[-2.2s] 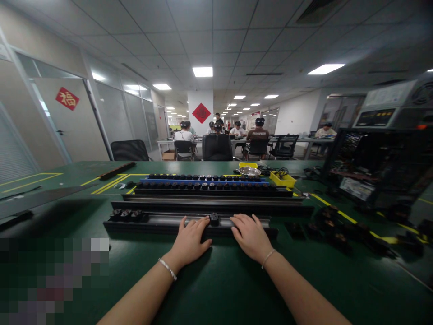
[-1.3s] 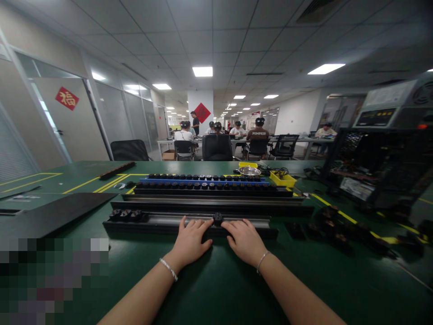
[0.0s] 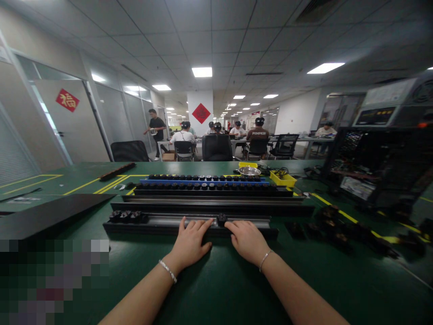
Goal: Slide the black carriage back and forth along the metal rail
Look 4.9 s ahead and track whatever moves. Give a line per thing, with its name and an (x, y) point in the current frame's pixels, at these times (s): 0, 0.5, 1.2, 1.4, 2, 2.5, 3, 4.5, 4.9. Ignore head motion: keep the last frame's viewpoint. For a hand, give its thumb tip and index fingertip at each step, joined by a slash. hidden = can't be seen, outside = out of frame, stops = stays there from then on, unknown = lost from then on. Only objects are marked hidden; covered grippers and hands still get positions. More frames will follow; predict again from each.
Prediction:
black carriage: (221, 219) (224, 220) (227, 220) (229, 220) (232, 220) (236, 220) (240, 219) (246, 219) (247, 219)
right hand: (233, 235)/(224, 227) (236, 234)/(226, 227) (239, 233)/(232, 230) (240, 232)/(233, 230) (241, 232)/(238, 231) (244, 229)/(243, 231) (236, 220)/(238, 214) (243, 219)/(243, 218) (244, 220)/(244, 218)

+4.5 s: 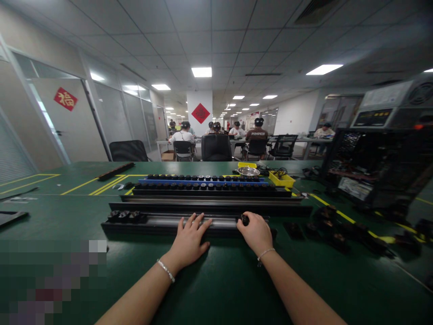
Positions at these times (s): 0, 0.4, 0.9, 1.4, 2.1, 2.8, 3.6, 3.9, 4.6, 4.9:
black carriage: (245, 219) (246, 219) (247, 219) (248, 219) (251, 219) (260, 219) (266, 219) (268, 219) (271, 219) (274, 219)
right hand: (241, 220)/(242, 218) (243, 220)/(243, 218) (244, 220)/(245, 218) (244, 220)/(245, 219) (248, 220)/(249, 219) (256, 221)/(256, 219) (259, 220)/(263, 214) (261, 219)/(264, 214) (266, 220)/(267, 214) (268, 220)/(269, 216)

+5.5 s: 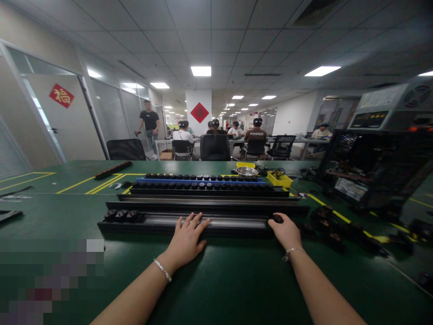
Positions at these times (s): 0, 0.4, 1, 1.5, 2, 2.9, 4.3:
black carriage: (132, 216) (132, 216) (132, 216) (132, 216) (136, 216) (144, 215) (154, 216)
left hand: (202, 241)/(210, 220) (202, 240)/(209, 220) (203, 240)/(209, 220) (165, 214)/(162, 204) (149, 217)/(144, 209) (148, 215)/(142, 210) (157, 216)/(150, 210)
right hand: (271, 219)/(273, 215) (271, 218)/(274, 216) (279, 222)/(282, 217) (284, 219)/(280, 211) (252, 221)/(247, 214) stops

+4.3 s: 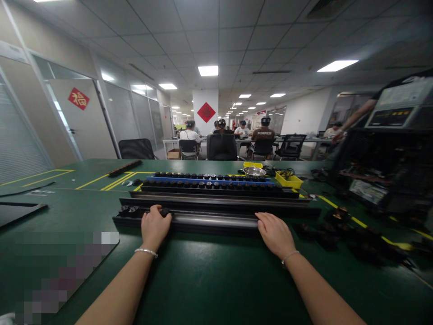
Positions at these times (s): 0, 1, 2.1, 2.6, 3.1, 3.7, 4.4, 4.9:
black carriage: (164, 213) (170, 213) (176, 214) (177, 214) (180, 214) (184, 215) (187, 216) (189, 216)
left hand: (167, 213)/(161, 207) (172, 213)/(165, 208) (180, 214)/(173, 208) (181, 214)/(175, 208) (183, 215)/(177, 209) (186, 216)/(181, 210) (188, 218)/(185, 209) (187, 219)/(186, 209)

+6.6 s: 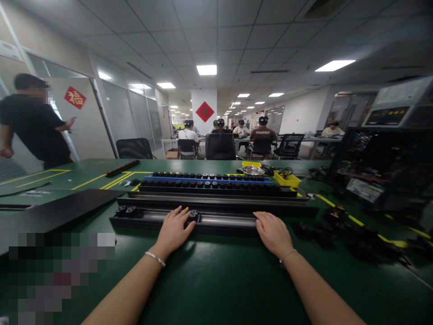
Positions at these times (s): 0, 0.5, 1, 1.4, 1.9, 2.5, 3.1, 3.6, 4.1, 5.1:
black carriage: (194, 216) (198, 216) (199, 216) (199, 217) (203, 217) (205, 216) (209, 216) (211, 216) (213, 217) (216, 217)
left hand: (194, 222)/(192, 214) (198, 225)/(196, 213) (200, 227)/(197, 214) (199, 225)/(197, 218) (201, 228)/(200, 218) (202, 230)/(202, 218) (204, 233)/(205, 218) (205, 234)/(206, 218) (207, 237)/(209, 218) (209, 238)/(210, 216)

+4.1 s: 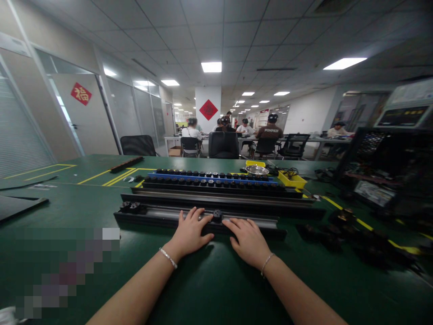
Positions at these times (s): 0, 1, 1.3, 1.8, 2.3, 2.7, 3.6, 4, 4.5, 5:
black carriage: (217, 216) (220, 216) (221, 216) (224, 216) (226, 217) (229, 218) (232, 217) (235, 217) stops
right hand: (233, 238)/(223, 223) (235, 236)/(225, 224) (236, 236)/(225, 224) (239, 235)/(228, 223) (239, 234)/(230, 224) (241, 233)/(232, 224) (242, 232)/(236, 227) (245, 231)/(241, 230) (248, 232)/(241, 229) (251, 232)/(243, 229)

